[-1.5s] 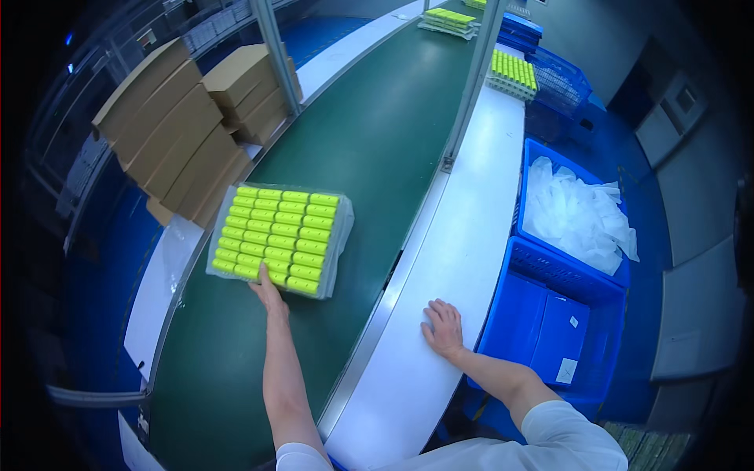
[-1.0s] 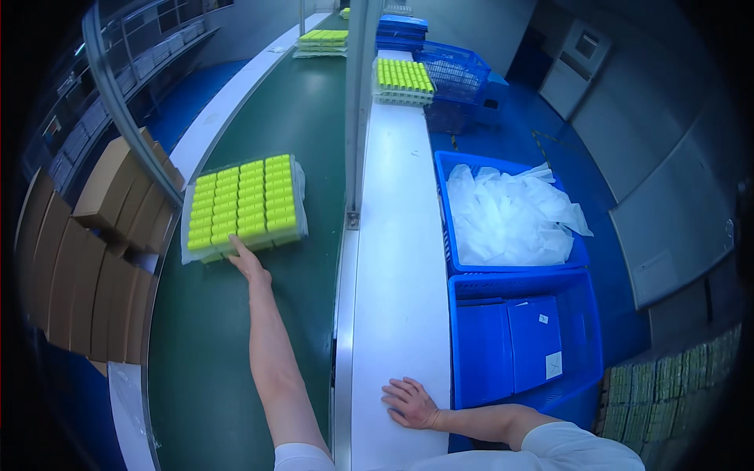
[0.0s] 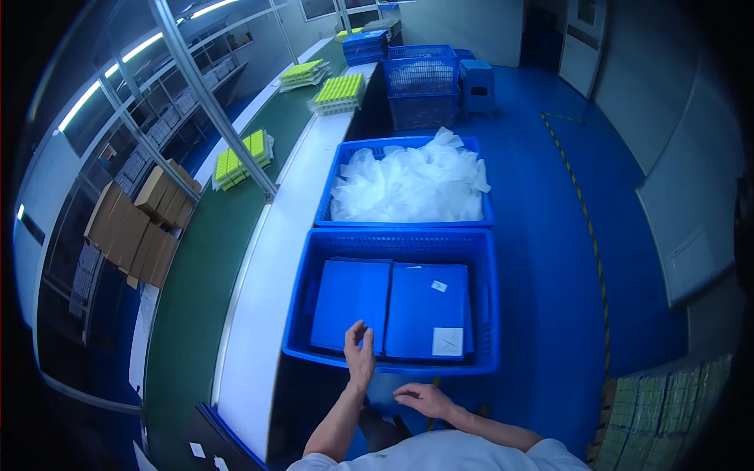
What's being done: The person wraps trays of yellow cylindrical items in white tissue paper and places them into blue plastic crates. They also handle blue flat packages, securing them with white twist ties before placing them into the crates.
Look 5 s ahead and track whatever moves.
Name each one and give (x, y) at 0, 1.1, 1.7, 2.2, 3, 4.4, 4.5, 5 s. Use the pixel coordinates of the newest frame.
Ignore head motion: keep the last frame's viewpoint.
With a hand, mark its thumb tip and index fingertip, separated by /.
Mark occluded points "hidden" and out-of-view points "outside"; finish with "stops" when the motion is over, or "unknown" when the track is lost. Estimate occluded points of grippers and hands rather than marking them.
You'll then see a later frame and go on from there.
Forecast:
short tray stack of yellow cylinders: (242, 160) (242, 160) (242, 160) (242, 160) (242, 160) (271, 136) stops
left hand: (368, 331)/(362, 323) (556, 191)/(545, 192) (522, 128)/(512, 133) (445, 112)/(438, 117) (361, 131)/(360, 142) (252, 142)/(244, 155) (252, 133)/(241, 140) (357, 132)/(352, 138)
right hand: (400, 398)/(396, 391) (607, 281)/(605, 285) (564, 166)/(563, 168) (484, 131)/(482, 134) (370, 99)/(369, 104) (284, 140)/(292, 147) (284, 145)/(293, 153) (309, 137)/(313, 143)

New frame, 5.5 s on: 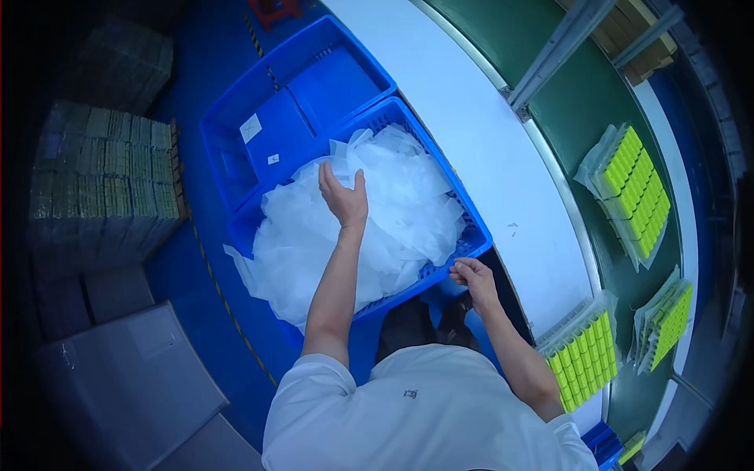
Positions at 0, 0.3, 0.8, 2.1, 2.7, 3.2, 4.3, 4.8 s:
short tray stack of yellow cylinders: (631, 192) (631, 192) (631, 192) (631, 192) (631, 192) (631, 192) (577, 248) (578, 254)
white tissue sheet: hidden (360, 231) (403, 227) (574, 358) (580, 363) (577, 385) stops
left hand: (361, 179)/(325, 168) (328, 193)/(325, 193) (395, 254)/(379, 227) (593, 325)/(601, 312) (560, 371)/(580, 350) (582, 195)/(563, 182) (523, 273)/(513, 259) (578, 386)/(599, 373)
right hand: (458, 266)/(454, 264) (413, 260)/(416, 254) (458, 210)/(447, 204) (572, 400)/(570, 395) (579, 399)/(580, 396) (634, 365)/(633, 356) (610, 273)/(597, 270) (574, 416)/(586, 415)

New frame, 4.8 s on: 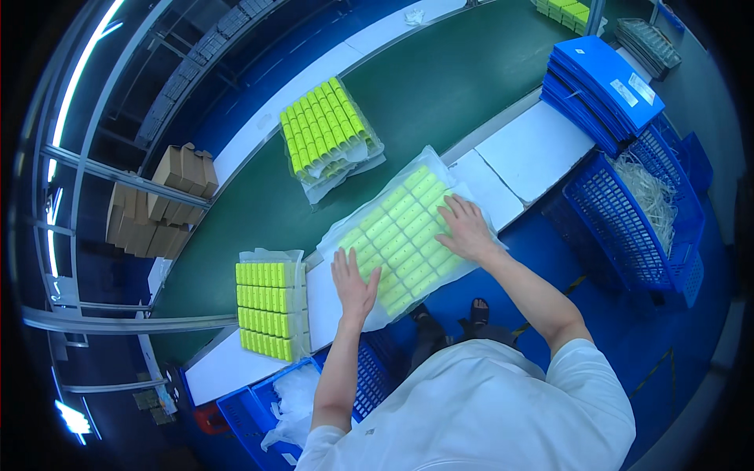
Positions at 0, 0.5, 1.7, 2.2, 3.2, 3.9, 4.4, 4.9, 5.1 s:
tall tray stack of yellow cylinders: (325, 130) (325, 130) (322, 137) (355, 128) (378, 185) (404, 228) (399, 201) (409, 195) (424, 198)
left hand: (376, 270)/(351, 251) (393, 265)/(372, 245) (307, 186)/(317, 181) (315, 168)/(330, 161) (311, 237)/(324, 221) (351, 291)/(357, 282) (388, 300)/(398, 290) (348, 233)/(362, 229) (377, 237)/(392, 231)
right hand: (439, 237)/(440, 210) (455, 238)/(456, 214) (340, 100)/(343, 114) (402, 104)/(405, 121) (475, 126)/(458, 134) (501, 185)/(498, 183) (477, 145)/(468, 156) (469, 191)/(463, 190) (488, 180)/(473, 187)

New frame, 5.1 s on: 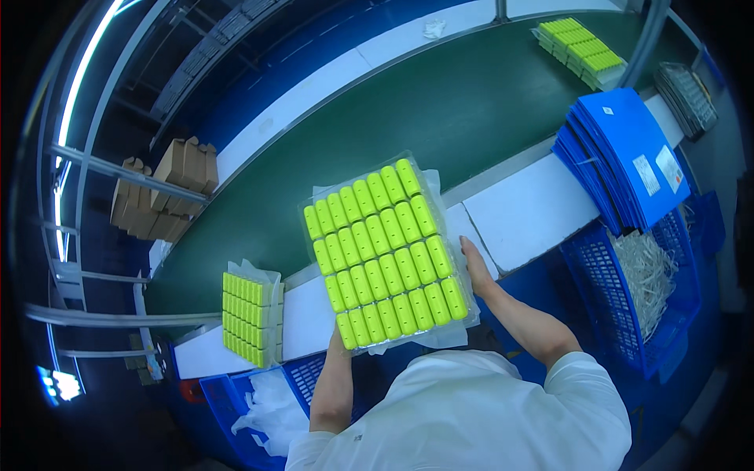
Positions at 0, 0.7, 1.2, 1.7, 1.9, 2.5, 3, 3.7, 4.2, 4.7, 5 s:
tall tray stack of yellow cylinders: (385, 256) (372, 272) stops
white tissue sheet: hidden hidden hidden hidden (278, 445) (247, 461) (240, 439) (320, 454) (344, 373) (357, 290) (374, 288)
left hand: (341, 276)/(359, 270) (283, 409)/(270, 391) outside (278, 432)/(267, 430) (283, 436)/(282, 435) (252, 448)/(250, 443) (254, 429)/(257, 418) (298, 385)/(292, 375) (292, 280)/(296, 279) (298, 229)/(269, 226) (344, 255)/(322, 230)
right hand: (461, 243)/(447, 243) (507, 272)/(500, 278) (394, 374)/(400, 368) (387, 371)/(395, 365) (366, 389)/(374, 381) (265, 439)/(260, 435) (256, 403)/(262, 400) (422, 369)/(418, 360) (395, 290)/(397, 279) (403, 209)/(415, 202) (390, 219)/(398, 207)

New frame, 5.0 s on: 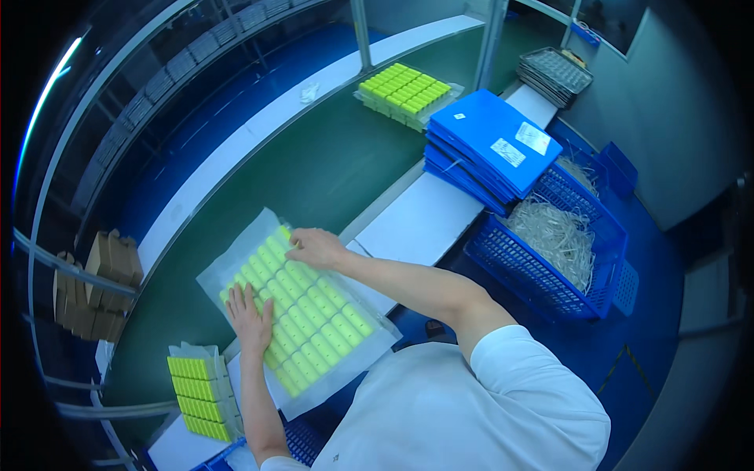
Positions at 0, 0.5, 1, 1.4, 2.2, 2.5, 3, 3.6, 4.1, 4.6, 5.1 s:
white tissue sheet: (295, 312) (326, 297) (326, 297) (326, 297) (326, 297) (333, 372) (357, 357) (351, 359) (336, 375) hidden hidden
flat blue board with labels: (495, 139) (495, 139) (501, 142) (503, 136) (285, 316) (285, 305) (294, 296) (298, 295) (281, 317) stops
left hand: (267, 301)/(244, 284) (369, 225)/(355, 206) (488, 178)/(476, 181) (489, 168)/(481, 169) (261, 334)/(237, 331) (264, 318)/(241, 309) (269, 316)/(247, 310) (288, 349)/(298, 337) (293, 376)/(297, 371) (379, 401)/(375, 405) (437, 342)/(430, 348)
right hand: (295, 257)/(300, 247) (548, 147)/(562, 142) (547, 163)/(554, 157) (549, 156)/(558, 154) (333, 287)/(337, 262) (340, 271)/(343, 244) (335, 256)/(335, 232) (389, 274)/(389, 272) (365, 311)/(357, 320) (523, 243)/(516, 245) (545, 230)/(544, 235)

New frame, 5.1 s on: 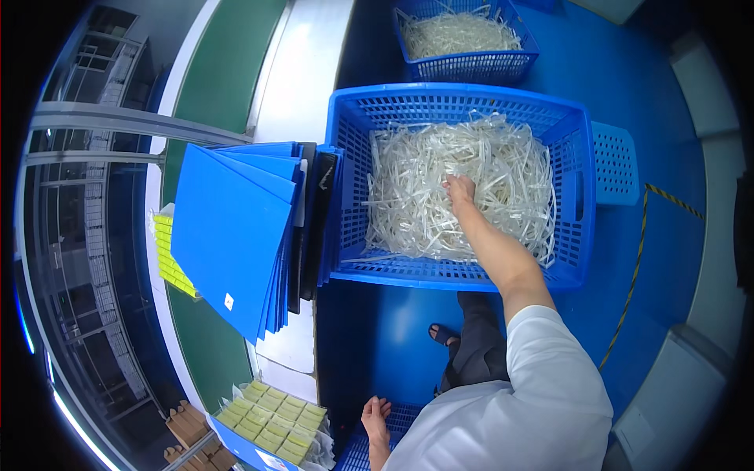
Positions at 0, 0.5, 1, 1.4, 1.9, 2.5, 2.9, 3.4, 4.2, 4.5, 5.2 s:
white tissue sheet: hidden hidden hidden outside outside outside (229, 434) (241, 409) (258, 457) (258, 466) (258, 466)
flat blue board with labels: (250, 451) (250, 451) (250, 451) (250, 451) (250, 451) (250, 451) (284, 453) (310, 413) (269, 440) stops
white plastic tie strip: (450, 181) (709, 148) outside outside outside (257, 444) (291, 447) (313, 402) (268, 447) (267, 452) (266, 445)
left hand: (376, 398)/(379, 397) (394, 385)/(391, 378) outside outside outside (267, 462)/(276, 463) (277, 457)/(286, 456) (294, 461)/(304, 460) (305, 453)/(322, 454) (292, 470)/outside (258, 443)/(255, 436)

